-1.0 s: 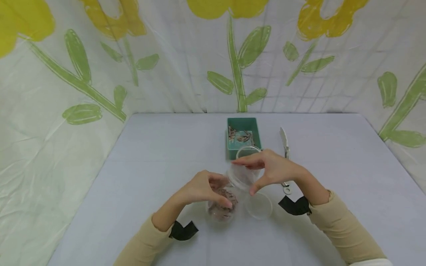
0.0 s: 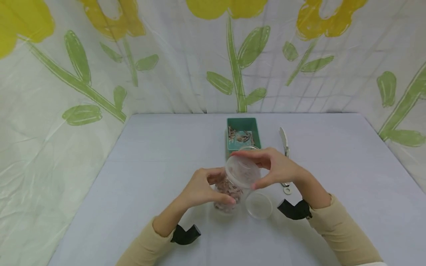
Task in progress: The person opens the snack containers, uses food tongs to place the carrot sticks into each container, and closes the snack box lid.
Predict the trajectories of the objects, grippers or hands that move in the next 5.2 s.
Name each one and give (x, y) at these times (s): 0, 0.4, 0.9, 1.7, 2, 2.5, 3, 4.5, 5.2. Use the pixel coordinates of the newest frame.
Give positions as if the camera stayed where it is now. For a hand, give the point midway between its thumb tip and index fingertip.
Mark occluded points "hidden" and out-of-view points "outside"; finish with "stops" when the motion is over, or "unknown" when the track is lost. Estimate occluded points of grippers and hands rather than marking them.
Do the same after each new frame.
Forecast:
clear plastic snack jar: (232, 190) (233, 181) (235, 208) (235, 215) (235, 213) (231, 183) (231, 186) (210, 164) (212, 161)
round clear plastic lid: (243, 171) (245, 167) (250, 184) (250, 190) (250, 188) (241, 168) (236, 164) (204, 149) (211, 152)
left hand: (232, 185) (231, 182) (234, 202) (230, 208) (232, 207) (230, 183) (228, 180) (204, 159) (209, 162)
right hand: (239, 169) (236, 169) (240, 188) (242, 194) (240, 193) (235, 162) (244, 155) (253, 189) (255, 208)

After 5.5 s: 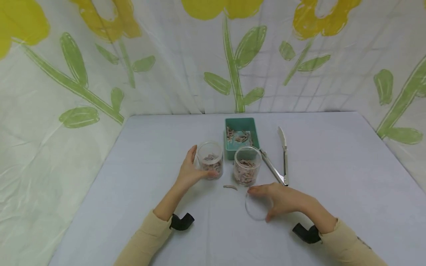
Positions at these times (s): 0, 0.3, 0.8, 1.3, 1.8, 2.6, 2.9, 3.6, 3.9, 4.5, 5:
clear plastic snack jar: (247, 166) (247, 166) (247, 166) (247, 166) (247, 166) (250, 179) (249, 170) (253, 172) (255, 183) stops
round clear plastic lid: (259, 205) (274, 196) (287, 159) (272, 151) (270, 156) (268, 166) (264, 162) (264, 163) (268, 163) (266, 162) (264, 161)
left hand: (203, 158) (200, 153) (238, 181) (242, 166) (249, 167) (254, 178) (250, 171) (251, 172) (256, 178) stops
right hand: (256, 206) (269, 196) (280, 158) (267, 149) (267, 156) (268, 167) (264, 161) (263, 163) (264, 143) (258, 145) (258, 157)

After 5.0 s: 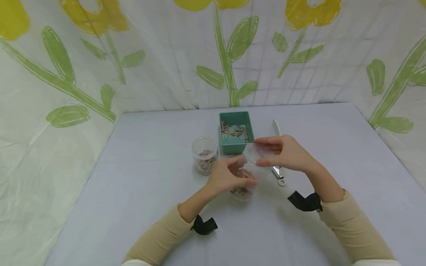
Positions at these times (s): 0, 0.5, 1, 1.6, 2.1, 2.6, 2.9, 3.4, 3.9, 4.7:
clear plastic snack jar: (248, 175) (250, 186) (245, 170) (251, 179) (245, 168) (250, 174) (247, 159) (248, 160) (246, 158) (245, 158)
round clear plastic lid: (258, 155) (260, 163) (256, 152) (262, 162) (256, 151) (261, 160) (254, 148) (253, 151) (248, 150) (246, 150)
left hand: (250, 172) (251, 179) (247, 166) (252, 172) (246, 163) (250, 169) (249, 160) (249, 161) (247, 159) (242, 159)
right hand: (253, 151) (255, 160) (250, 149) (246, 153) (253, 138) (254, 154) (249, 147) (249, 152) (245, 151) (243, 149)

